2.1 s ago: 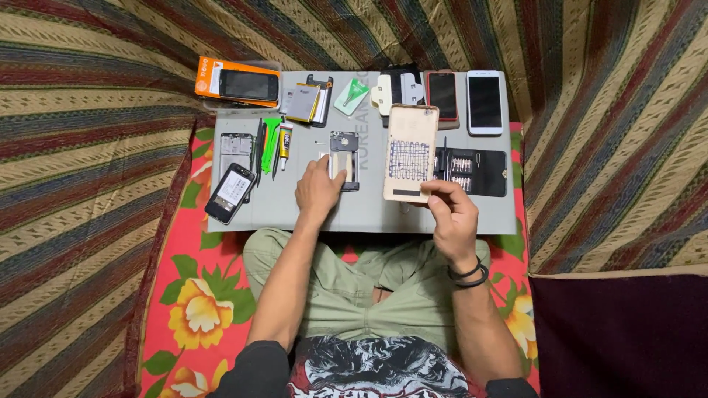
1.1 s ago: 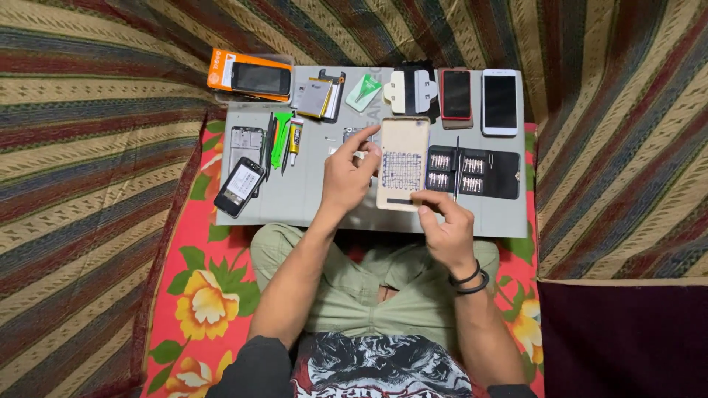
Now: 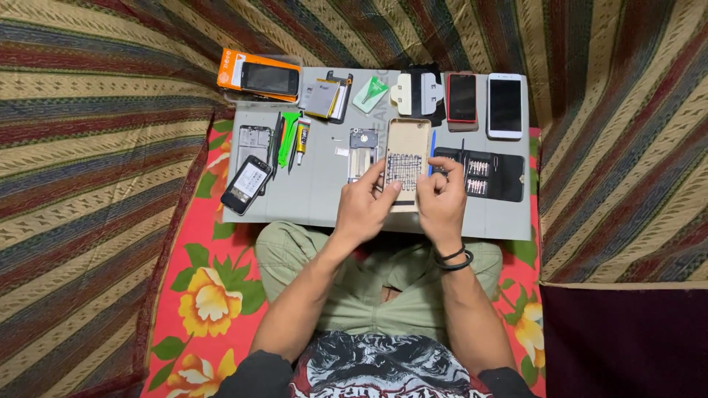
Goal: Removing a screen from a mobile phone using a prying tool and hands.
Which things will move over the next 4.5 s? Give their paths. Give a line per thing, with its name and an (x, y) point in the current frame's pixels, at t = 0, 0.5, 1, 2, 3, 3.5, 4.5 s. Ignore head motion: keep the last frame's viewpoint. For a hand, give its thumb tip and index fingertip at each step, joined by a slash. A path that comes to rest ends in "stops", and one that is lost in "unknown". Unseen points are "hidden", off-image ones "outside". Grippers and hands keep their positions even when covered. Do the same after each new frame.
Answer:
gold phone back cover: (407, 163) (415, 169) (404, 169) (407, 173) (400, 173) (399, 174) (395, 175)
left hand: (395, 186)/(390, 163) (393, 191)/(391, 165) (388, 184)/(385, 173) (392, 188)/(389, 183) (383, 188)/(388, 176) (391, 190)/(386, 188) (389, 177)/(385, 188)
right hand: (424, 177)/(430, 163) (430, 170)/(432, 164) (410, 194)/(421, 164) (426, 184)/(428, 163) (418, 183)/(420, 168) (418, 185)/(419, 169) (408, 196)/(418, 170)

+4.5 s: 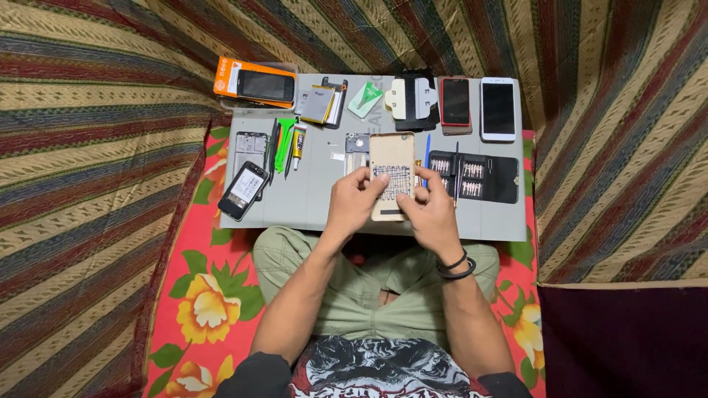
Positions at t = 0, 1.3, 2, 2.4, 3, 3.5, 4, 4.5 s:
gold phone back cover: (392, 177) (392, 178) (386, 171) (377, 167) (385, 169) (390, 175) (401, 189) (402, 193)
left hand: (386, 179)/(382, 190) (374, 179)/(374, 184) (373, 183)/(372, 180) (368, 180)/(365, 175) (373, 182)/(373, 177) (380, 187)/(377, 182) (386, 198)/(387, 193) (387, 202)/(387, 197)
right hand: (405, 197)/(415, 172) (403, 191)/(411, 175) (398, 186)/(398, 160) (392, 199)/(389, 173) (392, 200)/(396, 168) (395, 198)/(401, 167) (402, 192)/(410, 160) (408, 190)/(414, 162)

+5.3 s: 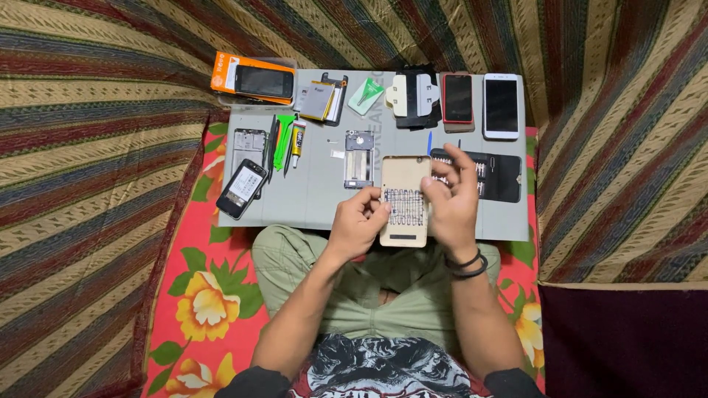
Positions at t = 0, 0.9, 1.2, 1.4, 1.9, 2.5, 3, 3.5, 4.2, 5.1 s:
gold phone back cover: (405, 201) (406, 207) (407, 207) (407, 207) (406, 207) (400, 181) (382, 173) (389, 175) (393, 169) (388, 164)
dark phone midframe with camera plate: (358, 159) (358, 159) (358, 159) (358, 159) (358, 159) (358, 159) (358, 161) (355, 176) (343, 180) (346, 182)
left hand: (387, 205)/(389, 203) (388, 209)/(391, 208) (388, 209)/(392, 207) (389, 209)/(392, 207) (389, 210)/(392, 207) (363, 184)/(344, 168) (353, 176)/(341, 163) (352, 181)/(354, 172) (346, 180)/(345, 167) (351, 184)/(347, 172)
right hand: (429, 182)/(450, 149) (435, 175)/(441, 159) (434, 176)/(438, 159) (435, 177)/(439, 160) (438, 178)/(430, 167) (399, 194)/(401, 187) (386, 184)/(385, 180) (391, 186)/(391, 181) (394, 187)/(407, 170) (421, 196)/(425, 181)

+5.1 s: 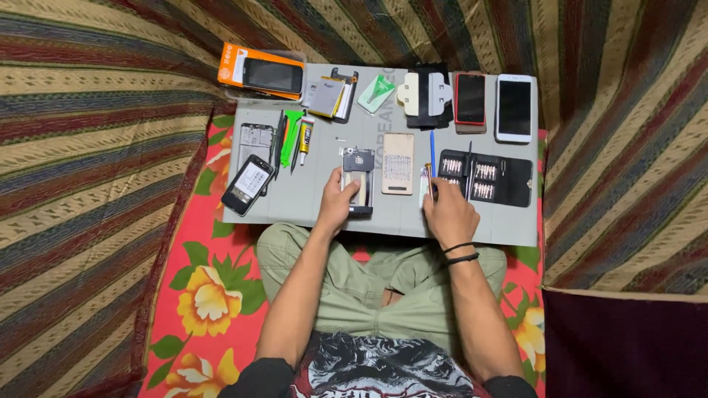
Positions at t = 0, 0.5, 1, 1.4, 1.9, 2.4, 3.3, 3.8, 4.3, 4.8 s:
gold phone back cover: (397, 164) (397, 164) (397, 164) (397, 164) (392, 164) (389, 156) (383, 149) stops
dark phone midframe with camera plate: (357, 181) (358, 184) (358, 189) (363, 194) (364, 195) (356, 189) (360, 196) stops
gold-handled screwdriver: (429, 184) (428, 185) (430, 182) (415, 169) (410, 168) (413, 182) (402, 181) (409, 174) (403, 176) (403, 176)
right hand: (428, 197)/(433, 182) (432, 199)/(438, 184) (434, 195)/(436, 185) (404, 169)/(409, 162) (397, 166)/(402, 162) (401, 179)/(404, 176) (400, 180)/(401, 175) (406, 173)/(406, 167) (399, 176)/(400, 173) (399, 173)/(399, 172)

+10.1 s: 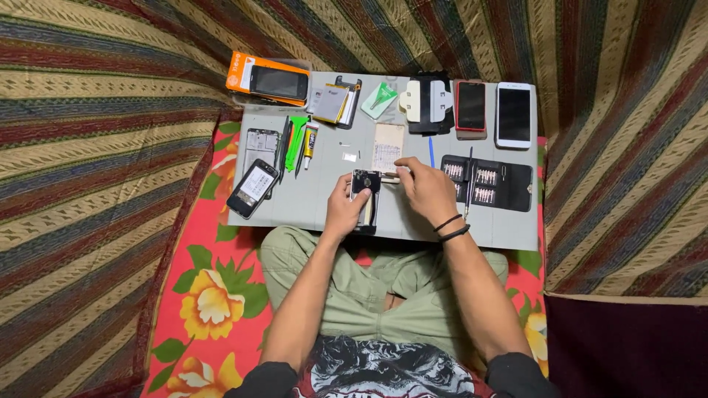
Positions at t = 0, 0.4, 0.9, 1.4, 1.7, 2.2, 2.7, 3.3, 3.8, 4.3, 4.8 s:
gold-handled screwdriver: (398, 175) (399, 174) (400, 175) (404, 175) (410, 177) (410, 191) (403, 190) stops
right hand: (403, 172)/(401, 167) (399, 177)/(396, 168) (395, 177)/(397, 166) (398, 179)/(398, 174) (408, 182)/(410, 172) (406, 188)/(406, 188) (395, 187)/(396, 189) (388, 189)/(390, 185) stops

